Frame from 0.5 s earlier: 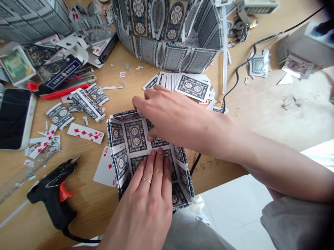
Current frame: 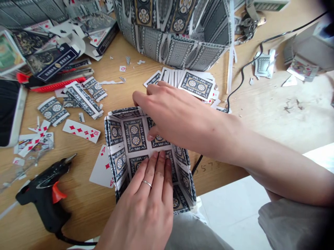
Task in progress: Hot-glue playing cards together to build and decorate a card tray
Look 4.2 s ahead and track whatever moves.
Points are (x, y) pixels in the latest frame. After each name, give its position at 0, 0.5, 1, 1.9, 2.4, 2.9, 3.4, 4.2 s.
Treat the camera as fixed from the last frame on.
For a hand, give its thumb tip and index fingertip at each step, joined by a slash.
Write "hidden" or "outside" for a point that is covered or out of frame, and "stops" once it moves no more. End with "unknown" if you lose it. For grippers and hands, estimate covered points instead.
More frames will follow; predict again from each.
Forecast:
shallow playing-card tray: (149, 160) (149, 158) (149, 158) (150, 160) (149, 159) (151, 162) (146, 160) (158, 138)
black hot glue gun: (45, 189) (45, 189) (45, 189) (45, 189) (45, 189) (45, 189) (45, 189) (38, 194)
left hand: (165, 194)/(167, 165) (168, 194)/(172, 163) (172, 190)/(173, 162) (162, 194)/(161, 166) (168, 195)/(165, 163) (176, 214)/(171, 173) (145, 169)/(150, 174) (30, 215)/(28, 224)
right hand: (146, 124)/(140, 113) (146, 123)/(140, 113) (146, 127)/(140, 114) (145, 130)/(136, 113) (152, 131)/(138, 111) (150, 130)/(136, 111) (150, 130)/(134, 109) (194, 121)/(188, 114)

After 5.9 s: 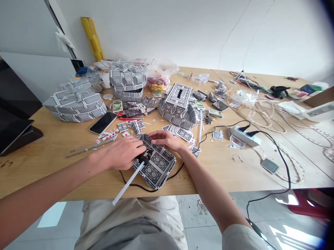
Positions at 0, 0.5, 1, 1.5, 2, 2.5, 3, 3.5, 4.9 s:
black hot glue gun: (143, 156) (144, 157) (144, 157) (143, 156) (143, 155) (141, 153) (141, 152) (140, 150) (135, 139)
left hand: (133, 155)/(138, 156) (135, 155)/(140, 156) (135, 154)/(139, 156) (135, 153)/(138, 155) (134, 151)/(137, 155) (133, 150)/(135, 152) (131, 148)/(134, 150) (131, 147)/(133, 149) (139, 145)/(133, 142)

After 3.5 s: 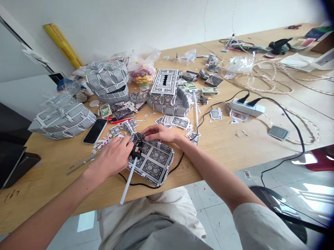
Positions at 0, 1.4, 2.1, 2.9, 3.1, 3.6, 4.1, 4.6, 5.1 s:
black hot glue gun: (136, 151) (129, 141) (127, 145) (123, 149) (123, 149) (122, 153) (122, 154) (126, 150) (126, 150)
left hand: (125, 150)/(128, 152) (132, 146)/(126, 144) (129, 151)/(121, 148) (125, 155)/(117, 154) (126, 155)/(118, 155) (124, 158)/(116, 156) (122, 160)/(114, 157) (123, 156)/(117, 154) (126, 155)/(117, 153)

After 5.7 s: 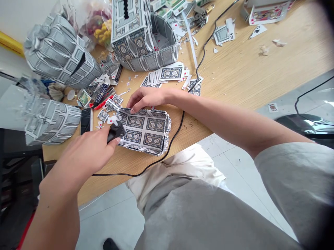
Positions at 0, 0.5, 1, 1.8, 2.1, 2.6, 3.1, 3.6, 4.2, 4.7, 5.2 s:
black hot glue gun: (116, 131) (114, 126) (109, 128) (111, 132) (111, 128) (115, 122) (121, 122) (122, 120) (120, 122) (115, 124) (113, 132)
left hand: (114, 137)/(107, 139) (116, 131)/(108, 136) (111, 133)/(107, 134) (113, 137)/(108, 137) (114, 132)/(110, 128) (119, 125)/(115, 124) (126, 127)/(123, 124) (125, 127)/(121, 125) (122, 126)/(117, 125) (119, 128)/(115, 124) (115, 137)/(112, 134)
right hand: (132, 113)/(129, 112) (132, 113)/(129, 112) (133, 111)/(131, 116) (137, 136)/(138, 137) stops

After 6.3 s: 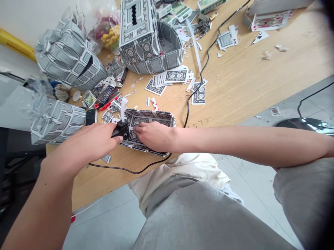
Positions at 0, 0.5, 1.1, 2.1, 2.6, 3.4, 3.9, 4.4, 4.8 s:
black hot glue gun: (121, 129) (122, 114) (126, 125) (122, 120) (89, 124) (96, 124) (100, 123) stops
left hand: (120, 135)/(113, 136) (123, 121)/(118, 121) (128, 128)/(129, 125) (124, 125)/(123, 121) (101, 128)/(103, 128) (99, 124)/(107, 127) (102, 125)/(110, 127) (106, 125)/(111, 126) (107, 125)/(111, 129)

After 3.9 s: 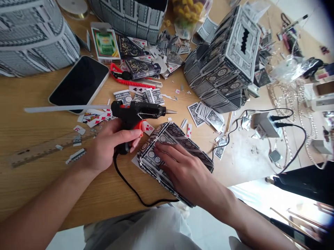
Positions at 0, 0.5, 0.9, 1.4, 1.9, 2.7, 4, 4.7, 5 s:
shallow playing-card tray: (174, 162) (174, 161) (175, 161) (174, 162) (175, 163) (176, 163) (176, 165) (176, 164) (177, 170)
black hot glue gun: (133, 117) (132, 117) (133, 116) (135, 119) (131, 117) (136, 125) (136, 124) stops
left hand: (143, 128)/(144, 132) (143, 129)/(143, 131) (144, 130)/(141, 135) (145, 132)/(144, 133) (141, 130)/(142, 131) (146, 140)/(144, 140) (146, 141)/(146, 139) (146, 140)/(144, 138) (144, 137)/(143, 131)
right hand: (170, 165)/(152, 152) (168, 162)/(153, 152) (168, 163)/(153, 151) (169, 163)/(153, 151) (162, 164)/(152, 152) (162, 158)/(154, 152) (162, 160)/(158, 157) (164, 161)/(160, 156) (191, 152)/(183, 141)

